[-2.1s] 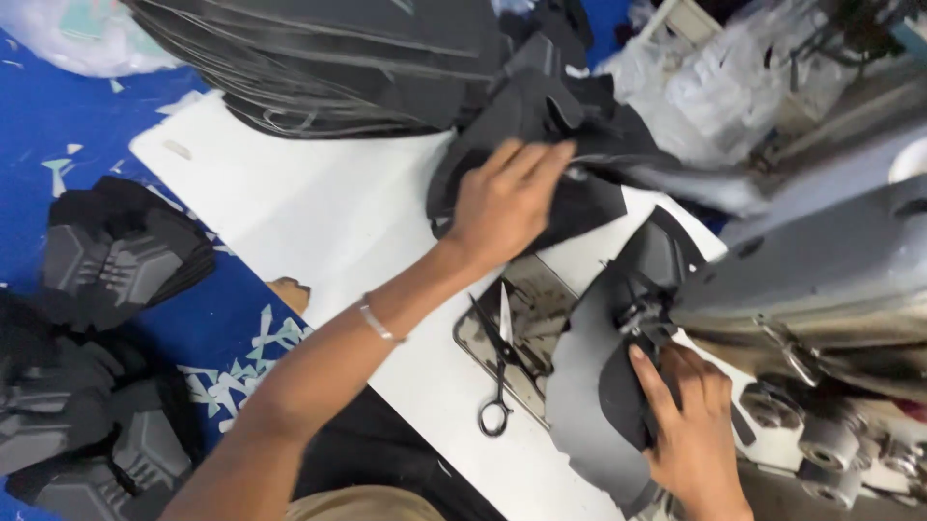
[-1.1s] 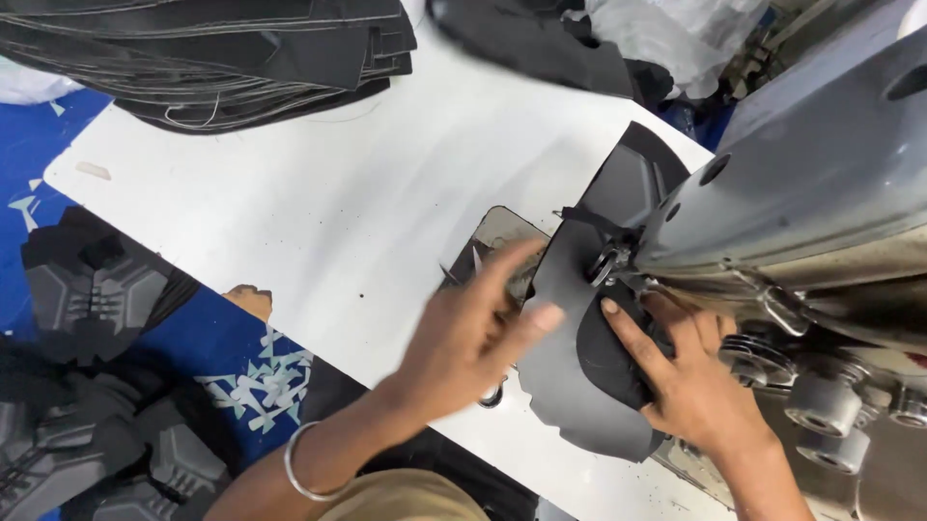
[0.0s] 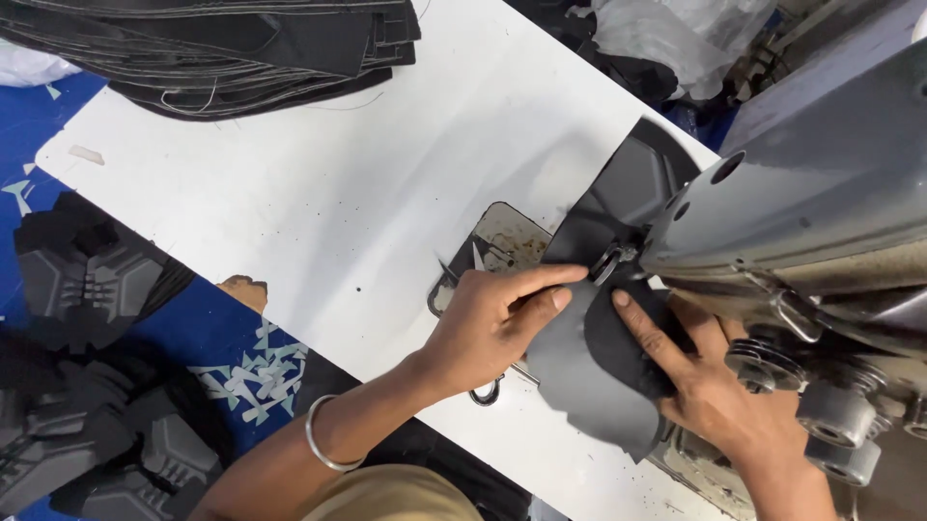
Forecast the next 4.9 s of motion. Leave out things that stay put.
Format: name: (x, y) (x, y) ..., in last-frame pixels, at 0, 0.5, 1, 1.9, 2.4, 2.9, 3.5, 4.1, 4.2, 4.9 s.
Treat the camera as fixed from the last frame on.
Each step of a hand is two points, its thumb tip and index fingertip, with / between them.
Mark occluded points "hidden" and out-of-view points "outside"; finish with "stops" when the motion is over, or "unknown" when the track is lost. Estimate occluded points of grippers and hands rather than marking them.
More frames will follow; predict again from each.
black and grey shoe upper: (608, 307) (620, 306) (620, 308) (611, 317) (610, 315) (611, 322) (609, 317) (612, 319) (610, 320) (646, 341)
left hand: (565, 300)/(583, 276) (578, 318)/(585, 271) (577, 326)/(570, 291) (566, 320)/(574, 284) (526, 329)/(569, 284) (550, 332)/(569, 312) (536, 339)/(557, 314) (534, 337)/(559, 304) (531, 340)/(556, 306) (526, 322)/(549, 297)
right hand: (671, 401)/(618, 310) (671, 384)/(625, 288) (662, 390)/(627, 287) (636, 371)/(628, 289) (603, 392)/(638, 297) (632, 410)/(642, 292) (592, 400)/(634, 293) (563, 383)/(634, 298) (565, 389)/(632, 300) (515, 382)/(629, 309)

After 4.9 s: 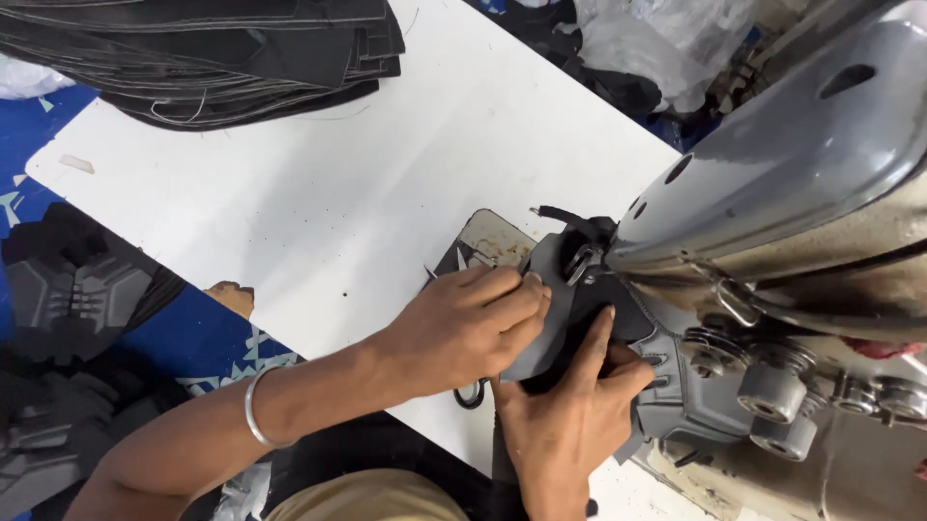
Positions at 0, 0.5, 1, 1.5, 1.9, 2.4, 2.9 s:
black and grey shoe upper: (630, 340) (623, 349) (607, 368) (606, 373) (597, 367) (599, 360) (606, 319)
left hand: (515, 321)/(536, 297) (513, 311)/(536, 290) (504, 314)/(528, 281) (530, 309)/(504, 324) (523, 311)/(507, 297) (544, 293)/(551, 270) (566, 272)/(569, 251)
right hand: (506, 382)/(615, 310) (487, 359)/(616, 315) (564, 393)/(609, 351) (564, 390)/(601, 350) (560, 388)/(599, 350) (571, 368)/(604, 335) (618, 332)/(642, 294)

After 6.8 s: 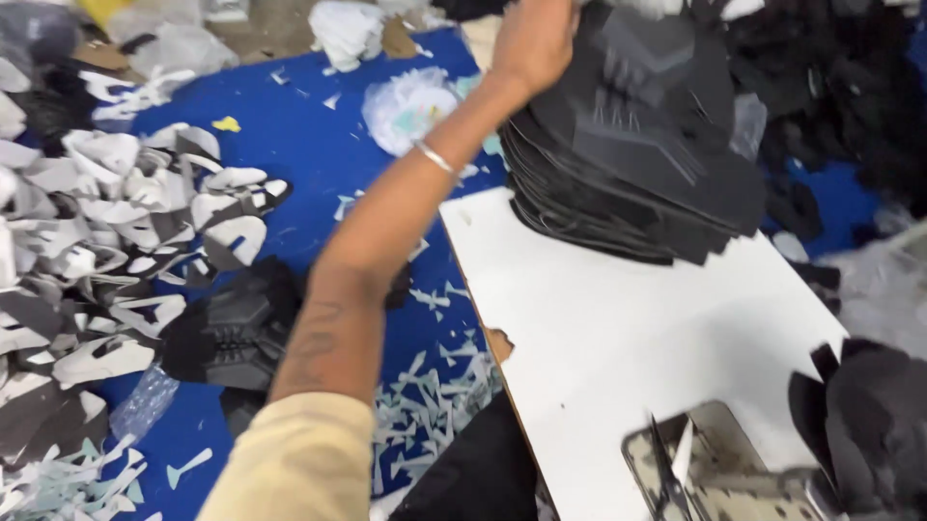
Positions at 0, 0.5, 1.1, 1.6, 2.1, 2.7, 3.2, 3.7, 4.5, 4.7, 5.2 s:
black and grey shoe upper: (637, 109) (656, 320) outside outside outside outside outside outside outside stops
left hand: (562, 32)/outside (564, 367)/(571, 338) outside/(601, 515) outside/(628, 506) (575, 499)/(582, 491) (567, 501)/(586, 500) (572, 517)/(591, 506) (584, 516)/(584, 499) outside outside outside

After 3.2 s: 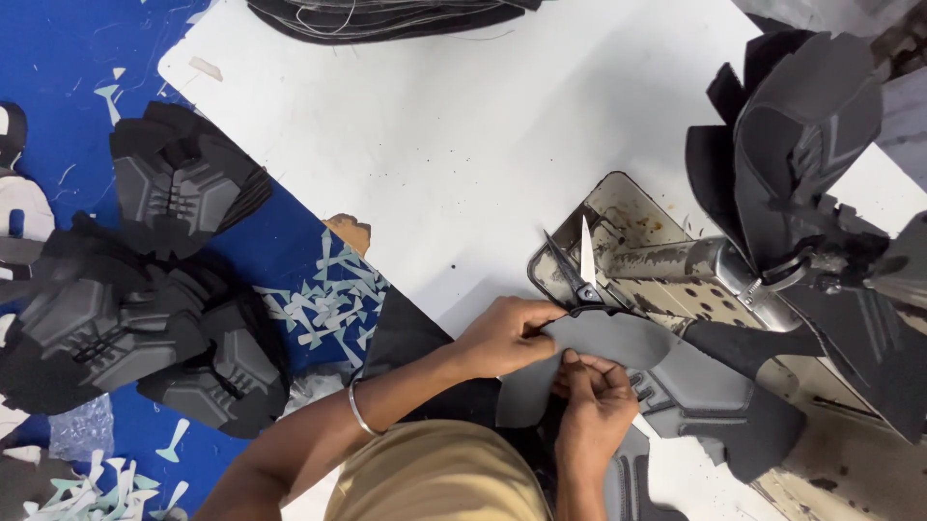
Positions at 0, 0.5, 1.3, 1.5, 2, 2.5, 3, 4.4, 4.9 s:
black and grey shoe upper: (637, 391) (628, 405) (652, 464) (649, 465) (644, 468) (659, 468) (674, 497) (648, 342) (684, 334)
left hand: (551, 345)/(569, 325) (558, 352)/(557, 330) (578, 396)/(577, 388) (605, 408)/(606, 375) (631, 430)/(626, 395) (635, 435)/(625, 400) (621, 463)/(629, 429) (661, 269)/(700, 248) (674, 271)/(709, 241)
right hand: (573, 356)/(574, 360) (651, 402)/(673, 368) (712, 434)/(711, 426) (717, 435)/(716, 430) (708, 443)/(713, 431) (709, 444)/(712, 433) (701, 470)/(705, 456) (787, 308)/(800, 295) (599, 378)/(684, 326)

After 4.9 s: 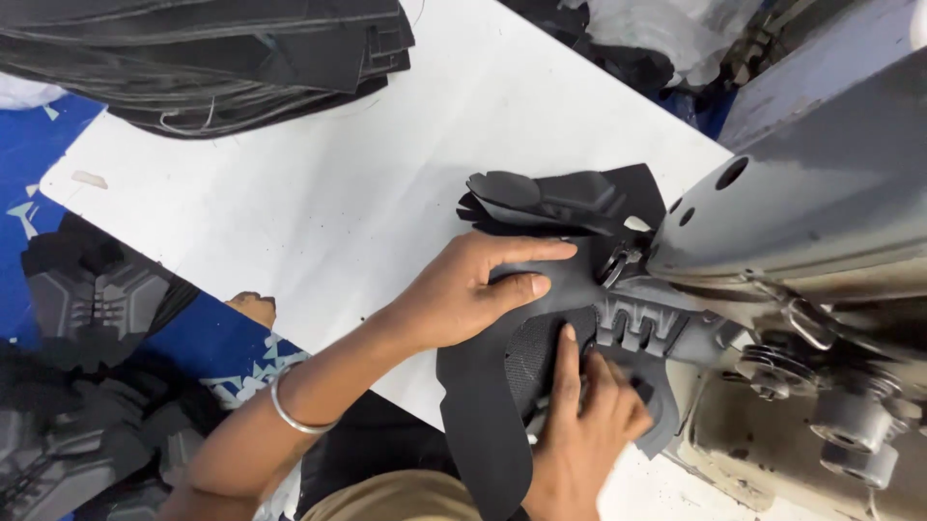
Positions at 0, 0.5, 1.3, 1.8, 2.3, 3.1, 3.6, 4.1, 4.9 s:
black and grey shoe upper: (558, 203) (558, 203) (558, 203) (558, 203) (523, 175) (523, 56) hidden hidden hidden
black and grey shoe upper: (565, 340) (596, 334) (627, 320) (619, 303) (619, 303) (619, 303) (614, 312) (609, 303) (620, 302)
black-handled scissors: (508, 341) (508, 341) (508, 341) (486, 402) (447, 324) (501, 345) (447, 305) stops
left hand: (544, 285)/(572, 251) (554, 291)/(570, 248) (575, 296)/(588, 264) (482, 266)/(453, 198) (490, 252)/(480, 259) (555, 229)/(519, 148) (553, 327)/(568, 302) (566, 320)/(573, 282) (568, 347)/(566, 306)
right hand: (512, 395)/(572, 331) (611, 427)/(584, 332) (523, 402)/(548, 392) (530, 415)/(544, 378) (489, 320)/(514, 287) (479, 360)/(505, 329) (614, 388)/(661, 315) (653, 392)/(610, 318) (659, 382)/(619, 292)

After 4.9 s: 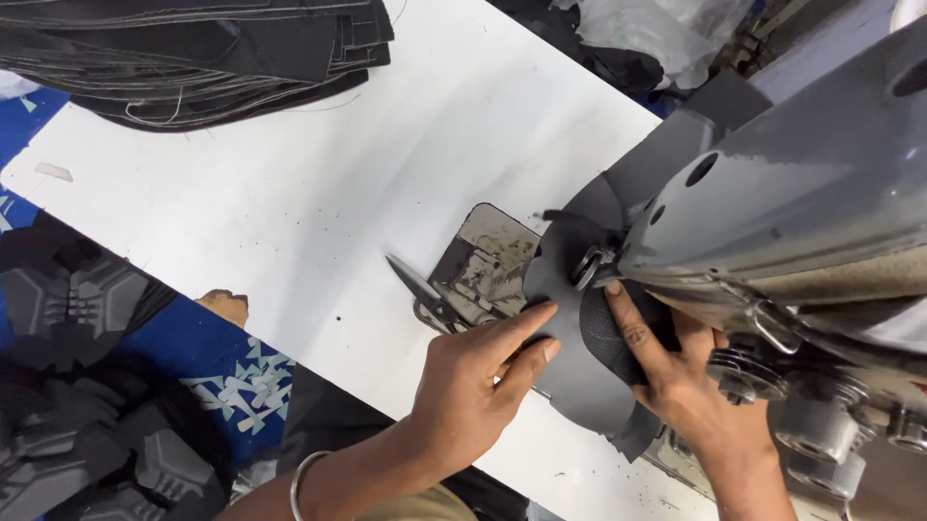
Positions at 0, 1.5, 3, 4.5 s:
black and grey shoe upper: (605, 304) (619, 319) (601, 335) (635, 374)
left hand: (553, 350)/(552, 307) (556, 336)/(562, 310) (528, 334)/(535, 318) (514, 312)/(541, 291)
right hand: (651, 386)/(611, 292) (605, 389)/(637, 295) (562, 391)/(623, 309) (482, 352)/(625, 314)

